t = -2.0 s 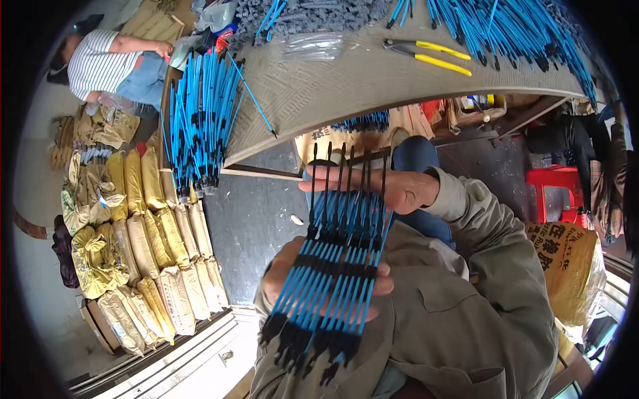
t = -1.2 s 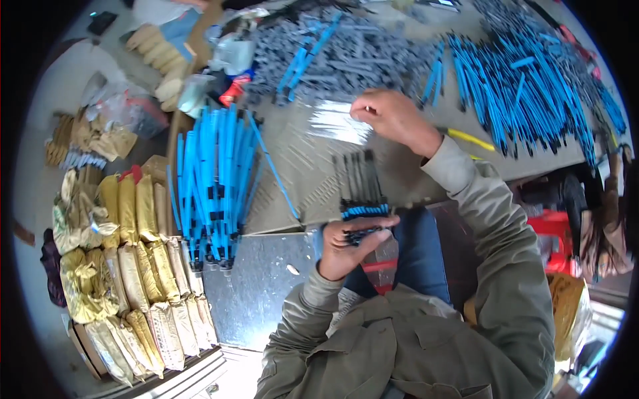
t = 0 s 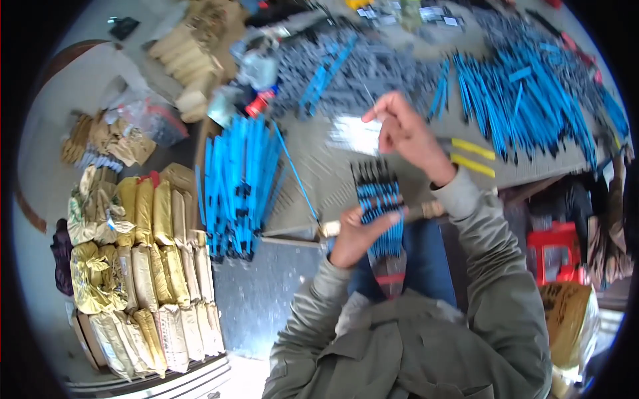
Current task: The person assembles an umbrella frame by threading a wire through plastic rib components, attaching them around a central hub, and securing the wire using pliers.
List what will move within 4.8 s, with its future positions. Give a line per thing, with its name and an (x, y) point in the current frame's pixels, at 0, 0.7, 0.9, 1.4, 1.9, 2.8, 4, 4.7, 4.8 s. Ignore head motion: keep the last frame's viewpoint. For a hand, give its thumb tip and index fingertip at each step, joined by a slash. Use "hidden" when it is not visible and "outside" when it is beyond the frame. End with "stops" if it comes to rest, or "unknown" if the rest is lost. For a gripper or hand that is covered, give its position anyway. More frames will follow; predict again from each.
thin silver wire: (370, 98) (396, 193) (398, 191) (394, 196) (389, 198) (386, 198) (383, 201) (388, 198) (389, 197)
left hand: (394, 217)/(397, 201) (391, 217)/(393, 201) (391, 217)/(393, 199) (389, 218)/(390, 199) (388, 219)/(391, 205) (383, 221)/(383, 206) (385, 225)/(386, 210) (394, 224)/(394, 215) (393, 224)/(393, 215)
right hand: (378, 121)/(378, 120) (427, 201)/(409, 189) (429, 199)/(412, 187) (419, 201)/(406, 190) (413, 202)/(405, 191) (410, 208)/(405, 195) (403, 204)/(398, 193) (397, 209)/(385, 194) (394, 206)/(383, 192)

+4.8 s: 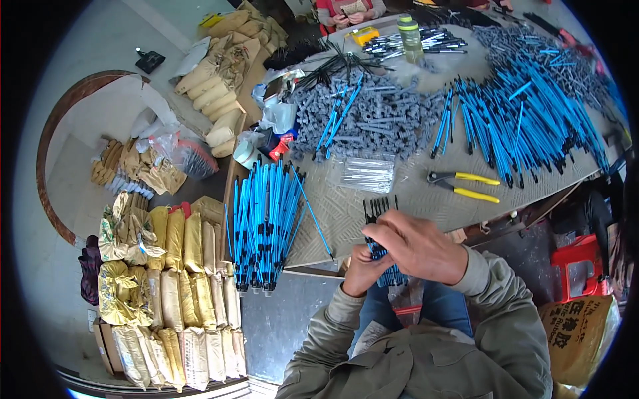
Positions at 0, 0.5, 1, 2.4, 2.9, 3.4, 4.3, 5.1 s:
bundle of blue and black umbrella ribs: (381, 247) (386, 237) (386, 236) (380, 236) stops
thin silver wire: (390, 231) (396, 229) (396, 224) (363, 236) (363, 238) (368, 239) (365, 241) hidden
thin silver wire: hidden hidden hidden (386, 208) (381, 211) (389, 212) (371, 217) (371, 217)
left hand: (396, 255)/(396, 247) (401, 251)/(404, 241) (400, 249)/(402, 242) (394, 251)/(392, 235) (394, 252)/(391, 237) (396, 255)/(394, 238) (395, 259)/(397, 243) unknown
right hand: (390, 240)/(376, 228) (375, 171)/(377, 168) (368, 163)/(371, 161) (422, 212)/(399, 204) (408, 215)/(396, 209) (400, 219)/(404, 207) (383, 224)/(378, 214) (380, 221)/(377, 214)

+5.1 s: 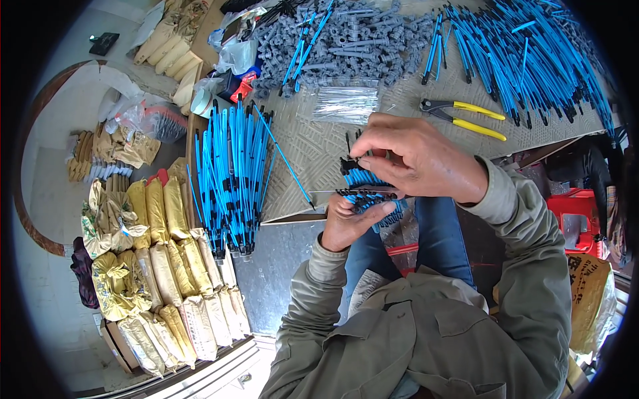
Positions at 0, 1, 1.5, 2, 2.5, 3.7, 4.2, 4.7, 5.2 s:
bundle of blue and black umbrella ribs: (364, 184) (365, 191) (358, 194) (363, 192) (362, 200) (354, 201) (350, 209) stops
right hand: (367, 164)/(363, 155) (359, 169)/(351, 163) (362, 164)/(367, 161) (348, 172)/(337, 166) (351, 188)/(342, 178) (347, 176)/(345, 170) (345, 182)/(341, 175) (338, 189)/(332, 180) (328, 182)/(334, 173)

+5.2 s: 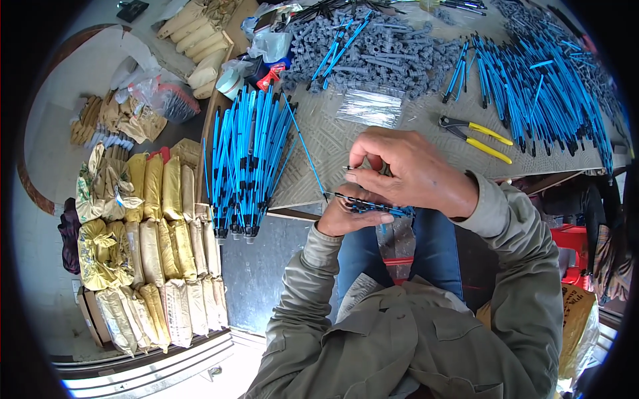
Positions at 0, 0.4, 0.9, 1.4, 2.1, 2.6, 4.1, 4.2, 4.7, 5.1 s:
bundle of blue and black umbrella ribs: (371, 203) (388, 182) (398, 180) (393, 185) (394, 204) (394, 206) (402, 211) stops
thin silver wire: (359, 200) (373, 182) (389, 181) (385, 209) (388, 241) (391, 238) hidden hidden (405, 223) (405, 223)
thin silver wire: hidden (366, 152) (405, 154) (394, 176) (398, 211) hidden hidden hidden hidden hidden
left hand: (386, 223)/(391, 206) (408, 210)/(412, 198) (410, 205)/(413, 192) (411, 219)/(418, 204) (399, 234)/(416, 219) (404, 242)/(416, 219) (386, 224)/(407, 173) (386, 223)/(409, 173) (390, 224)/(412, 177) (393, 223)/(411, 177)
right hand: (356, 170)/(363, 163) (392, 138)/(402, 137) (430, 187)/(425, 173) (408, 188)/(391, 157) (402, 206)/(384, 169) (397, 197)/(379, 168) (392, 158)/(381, 134) (392, 157)/(381, 135) (374, 99)/(376, 96) (377, 103)/(379, 100)

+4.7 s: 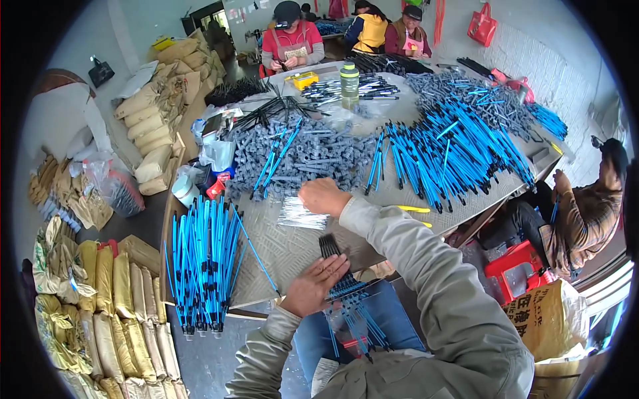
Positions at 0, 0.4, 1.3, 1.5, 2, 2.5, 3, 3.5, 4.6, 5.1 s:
right hand: (307, 203)/(308, 200) (309, 206)/(310, 203) (307, 211)/(307, 206) (306, 210)/(307, 205) (303, 204)/(305, 202) (350, 237)/(346, 233) (354, 229)/(348, 227) (350, 233)/(343, 232) (342, 229)/(340, 227) (346, 230)/(345, 227)

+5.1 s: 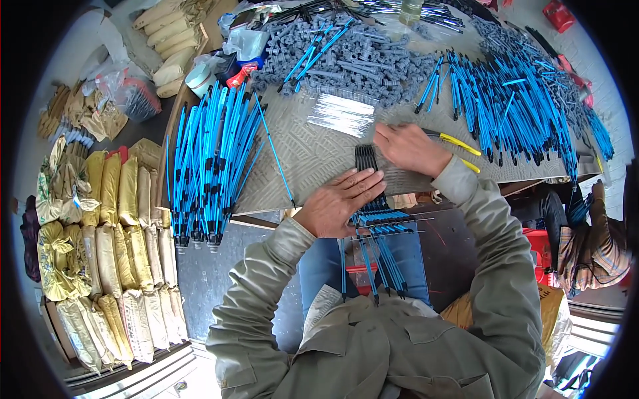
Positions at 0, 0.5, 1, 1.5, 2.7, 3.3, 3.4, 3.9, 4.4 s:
bundle of blue and black umbrella ribs: (377, 216) (370, 223) (371, 219) (382, 216) (425, 225) (411, 264) (412, 261) (421, 250) (418, 267)
thin silver wire: (384, 232) (384, 224) (384, 215) (383, 207) (444, 175) (422, 236) (423, 241) (428, 233) hidden
thin silver wire: (391, 216) hidden hidden hidden (451, 167) (425, 229) (425, 236) (429, 229) hidden
left hand: (361, 232)/(385, 183) (373, 233)/(385, 185) (376, 223)/(380, 177) (381, 218)/(378, 185) (416, 245)/(419, 211) (385, 262)/(390, 248) (365, 225)/(375, 209) (309, 86)/(299, 80) (364, 165)/(363, 155)
right hand: (387, 145)/(387, 141) (381, 253)/(388, 233) (384, 227)/(391, 222) (409, 243)/(427, 221) (420, 204)/(407, 182) (407, 254)/(400, 245) (405, 256)/(398, 248) (415, 243)/(409, 236) (410, 266)/(404, 255)

